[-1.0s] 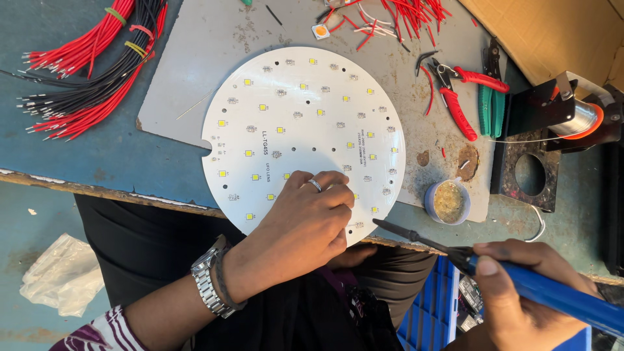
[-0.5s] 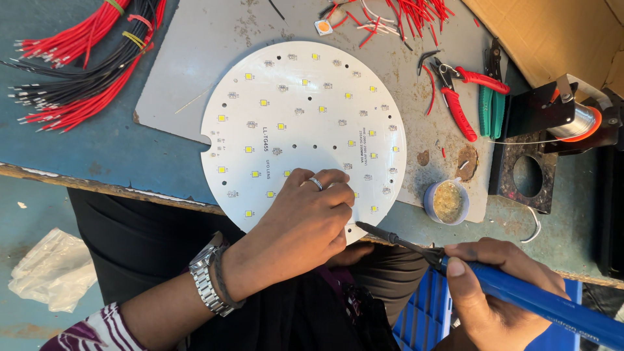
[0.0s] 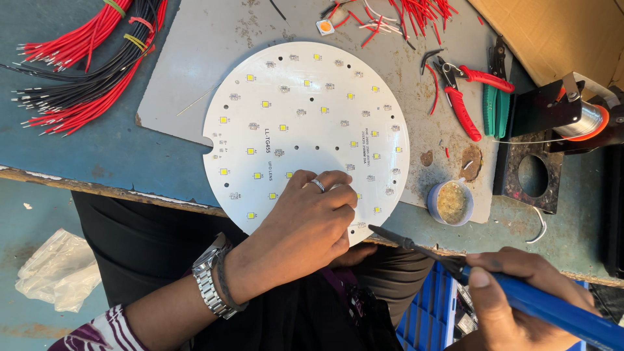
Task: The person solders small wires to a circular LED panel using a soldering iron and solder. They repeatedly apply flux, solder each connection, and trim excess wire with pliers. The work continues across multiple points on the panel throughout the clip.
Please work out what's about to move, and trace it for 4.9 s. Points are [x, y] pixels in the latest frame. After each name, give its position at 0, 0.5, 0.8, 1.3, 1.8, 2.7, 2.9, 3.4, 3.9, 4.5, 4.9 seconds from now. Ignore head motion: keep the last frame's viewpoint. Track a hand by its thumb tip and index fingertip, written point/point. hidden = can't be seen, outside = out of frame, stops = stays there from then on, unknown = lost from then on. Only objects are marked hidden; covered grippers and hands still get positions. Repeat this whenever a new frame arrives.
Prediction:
blue-handled soldering iron: [502, 287] [514, 283] outside outside outside stops
red-handled cutting pliers: [460, 86] [460, 86] [460, 86] [460, 86] [460, 85] [422, 232] [423, 232] [420, 233] [418, 233] [483, 74] [471, 81]
thin bare wire: hidden hidden [353, 223] [347, 222] hidden hidden hidden hidden hidden hidden [326, 207]
left hand: [345, 234]/[333, 227] [343, 228]/[335, 225] [339, 232]/[336, 226] [334, 230]/[334, 219] [342, 226]/[336, 224] [376, 251]/[360, 211] [375, 252]/[363, 209] [376, 251]/[362, 211] [375, 255]/[353, 217] [337, 212]/[333, 205] [315, 210]/[309, 209]
right hand: [478, 266]/[486, 262] [494, 267]/[502, 255] outside outside [461, 133]/[478, 60] [435, 258]/[416, 203] [440, 259]/[417, 202] [446, 243]/[418, 202] [447, 243]/[417, 203] [452, 105]/[484, 56] [518, 174]/[539, 128]

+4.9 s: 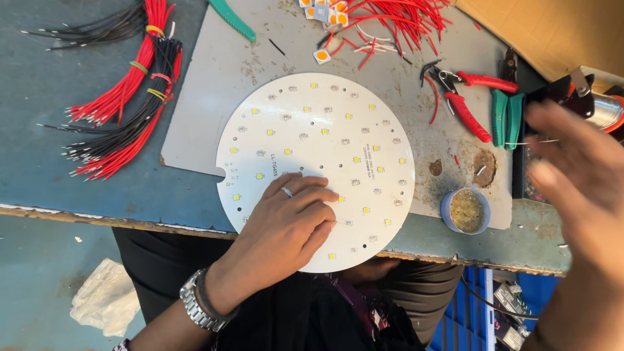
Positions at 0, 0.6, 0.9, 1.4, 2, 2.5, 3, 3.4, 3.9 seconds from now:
small round flux tub: [466, 211] [466, 211] [466, 211] [466, 211] [431, 234] [436, 232] [421, 237] [431, 244] [439, 196]
thin bare wire: [340, 222] [337, 225] hidden hidden hidden [392, 239] [383, 241] [377, 238] hidden
left hand: [330, 226]/[324, 226] [324, 231]/[317, 231] [350, 246]/[349, 239] [396, 216]/[388, 214] [381, 233]/[374, 233] [369, 249]/[366, 249] [367, 245]/[360, 241] [358, 239]/[353, 238] [327, 251]/[326, 241]
right hand: [536, 174]/[552, 124] [552, 263]/[581, 235] [593, 244]/outside [411, 239]/[507, 191] [384, 241]/[484, 235] [397, 241]/[505, 241] [392, 253]/[492, 232] [402, 256]/[512, 243] [450, 213]/[533, 186]

